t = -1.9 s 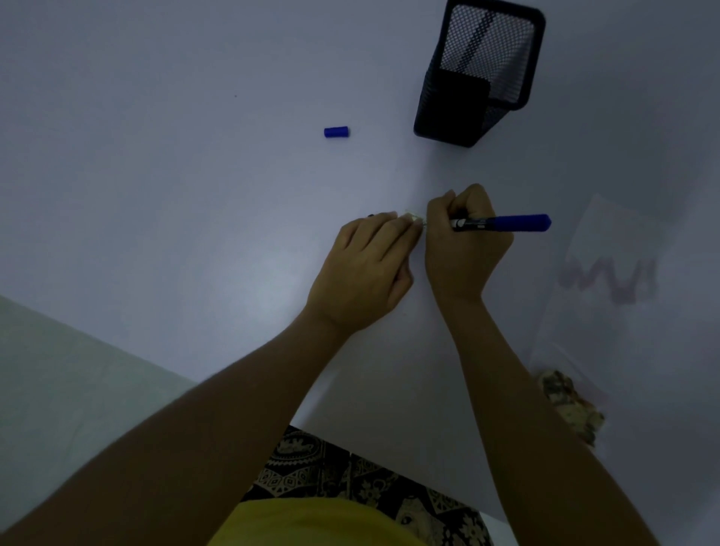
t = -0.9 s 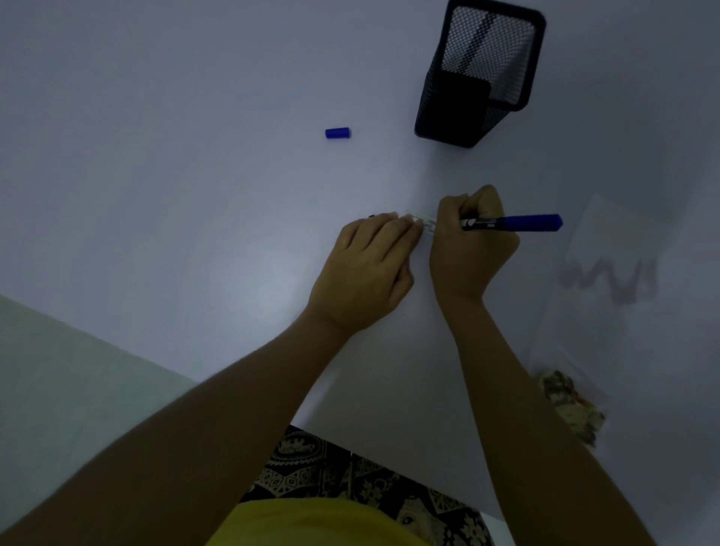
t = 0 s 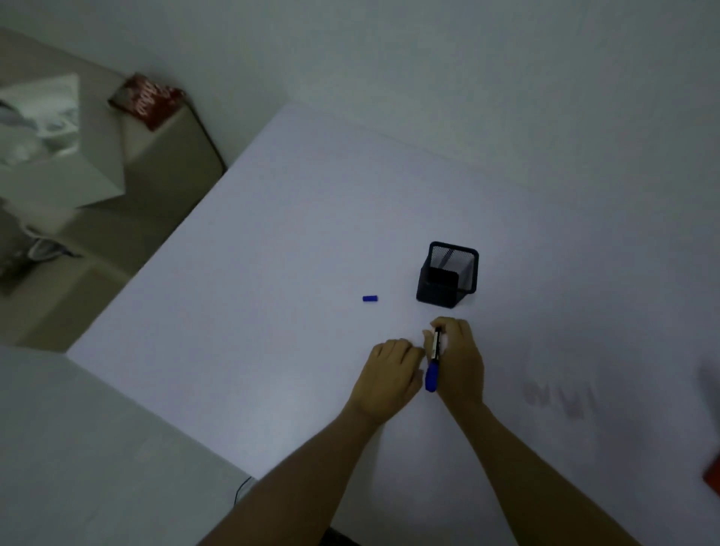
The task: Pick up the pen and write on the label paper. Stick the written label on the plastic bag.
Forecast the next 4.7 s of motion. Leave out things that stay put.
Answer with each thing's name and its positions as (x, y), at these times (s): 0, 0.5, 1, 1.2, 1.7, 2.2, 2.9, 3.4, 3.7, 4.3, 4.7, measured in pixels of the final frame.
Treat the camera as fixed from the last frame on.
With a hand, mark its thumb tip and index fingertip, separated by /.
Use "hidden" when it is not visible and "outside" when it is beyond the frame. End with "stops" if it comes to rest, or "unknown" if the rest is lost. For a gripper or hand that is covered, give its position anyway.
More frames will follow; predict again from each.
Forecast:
blue marker pen: (434, 358) (429, 349) (460, 253) (459, 248) (512, 223) (520, 243) (482, 271) (466, 275) (452, 279) stops
small blue pen cap: (370, 298) (371, 304) (377, 244) (378, 244) (443, 265) (479, 286) hidden hidden hidden hidden hidden
small white label: hidden hidden (423, 359) (423, 359) (423, 359) (423, 359) (423, 359) (423, 359) (423, 359) (427, 358) (435, 351)
left hand: (417, 371)/(419, 362) (363, 307)/(365, 300) (374, 244)/(380, 242) (375, 246)/(380, 243) (445, 282)/(437, 267) (477, 312)/(446, 281) (404, 298)/(400, 298) (395, 324)/(393, 326) (393, 329)/(394, 333) (429, 346)/(414, 351) (425, 346)/(428, 347)
right hand: (430, 338)/(436, 330) (415, 335)/(417, 326) (420, 243)/(407, 240) (415, 239)/(400, 235) (482, 189)/(461, 247) (496, 216)/(498, 273) (474, 271)/(464, 279) (464, 274)/(480, 261) (448, 351)/(459, 321) (437, 388)/(437, 356) (452, 356)/(447, 350)

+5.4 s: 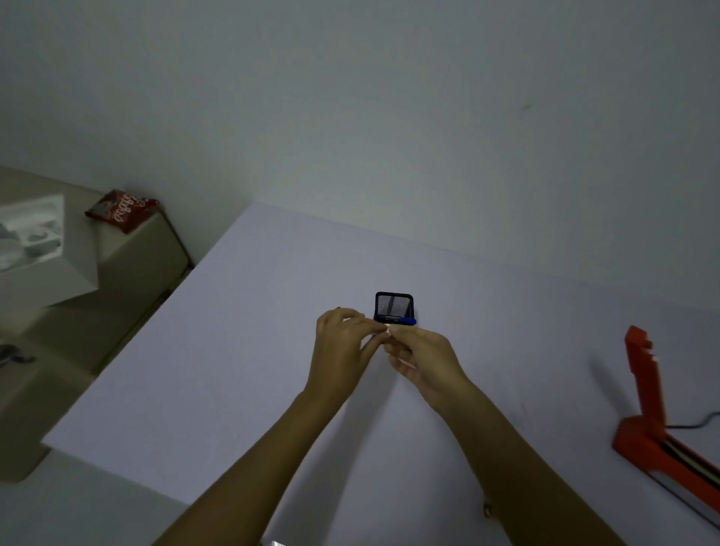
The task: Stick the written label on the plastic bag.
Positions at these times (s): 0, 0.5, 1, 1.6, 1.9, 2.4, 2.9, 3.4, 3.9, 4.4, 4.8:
small white label: (388, 330) (377, 328) (364, 339) (340, 332) (340, 333) (418, 371) (510, 419) (499, 421) stops
white label backing strip: hidden hidden hidden (364, 364) (377, 403) stops
left hand: (385, 334)/(385, 328) (373, 329)/(374, 327) (361, 332)/(360, 337) (334, 328)/(337, 332) (333, 328)/(335, 332) (427, 366)/(428, 367) (497, 405)/(497, 411) (488, 414)/(485, 418) stops
right hand: (392, 328)/(387, 326) (382, 329)/(379, 325) (369, 348)/(368, 346) (376, 369)/(373, 370) (388, 411)/(388, 415) (430, 358)/(419, 367) (528, 420)/(519, 423) (512, 420)/(504, 422) (504, 421)/(503, 431) (499, 424)/(506, 429) (502, 422)/(508, 428)

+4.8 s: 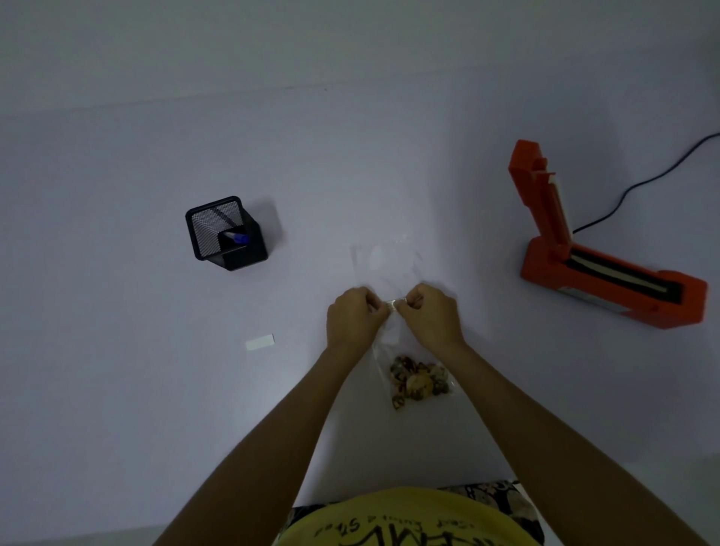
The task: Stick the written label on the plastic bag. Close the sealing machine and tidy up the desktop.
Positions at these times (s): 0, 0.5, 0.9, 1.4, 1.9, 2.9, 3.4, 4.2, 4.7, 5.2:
small white label: (394, 305) (395, 305) (397, 305) (399, 305) (396, 306) (406, 297) (363, 192) (368, 186) stops
clear plastic bag of snacks: (401, 329) (401, 329) (401, 329) (401, 329) (401, 329) (408, 323) (367, 210) stops
red heat sealing machine: (608, 278) (608, 278) (608, 278) (608, 278) (608, 278) (608, 278) (608, 278) (608, 278) (628, 278) (634, 275)
left hand: (386, 305)/(380, 308) (393, 300)/(378, 308) (391, 300)/(378, 306) (390, 298)/(376, 307) (387, 296)/(371, 310) (371, 342)/(373, 330) (332, 242)/(335, 234) (472, 229)/(464, 207) (545, 245)/(535, 222) (587, 313)/(609, 245)
right hand: (400, 301)/(406, 306) (400, 301)/(412, 303) (407, 301)/(422, 301) (413, 301)/(425, 301) (408, 308)/(426, 299) (429, 322)/(426, 314) (399, 213)/(396, 203) (595, 306)/(605, 279) (674, 328)/(684, 292) (678, 316)/(690, 270)

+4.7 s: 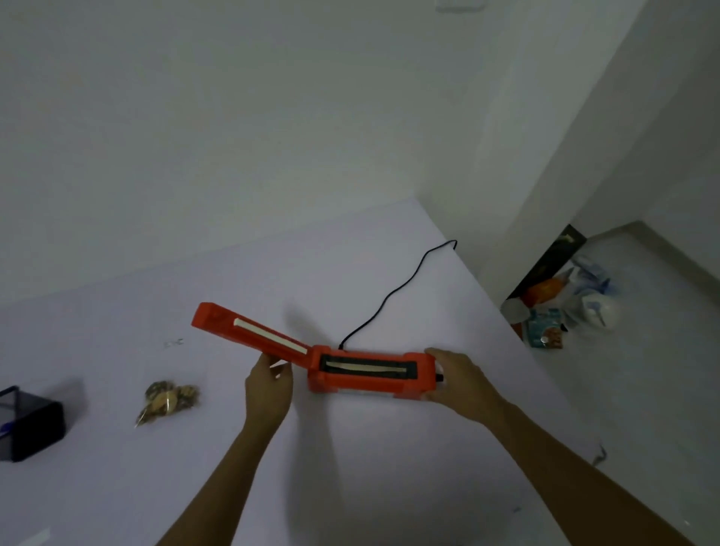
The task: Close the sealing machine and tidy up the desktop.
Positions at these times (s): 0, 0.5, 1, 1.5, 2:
red heat sealing machine: (369, 370) (376, 367) (338, 312) (318, 278) (316, 277)
left hand: (285, 363)/(281, 345) (344, 411)/(335, 350) (311, 350)/(296, 300) (291, 311)/(278, 268) (291, 312)/(271, 270)
right hand: (416, 404)/(420, 370) (419, 392)/(423, 351) (380, 328)/(379, 288) (357, 291)/(357, 259) (359, 289)/(374, 258)

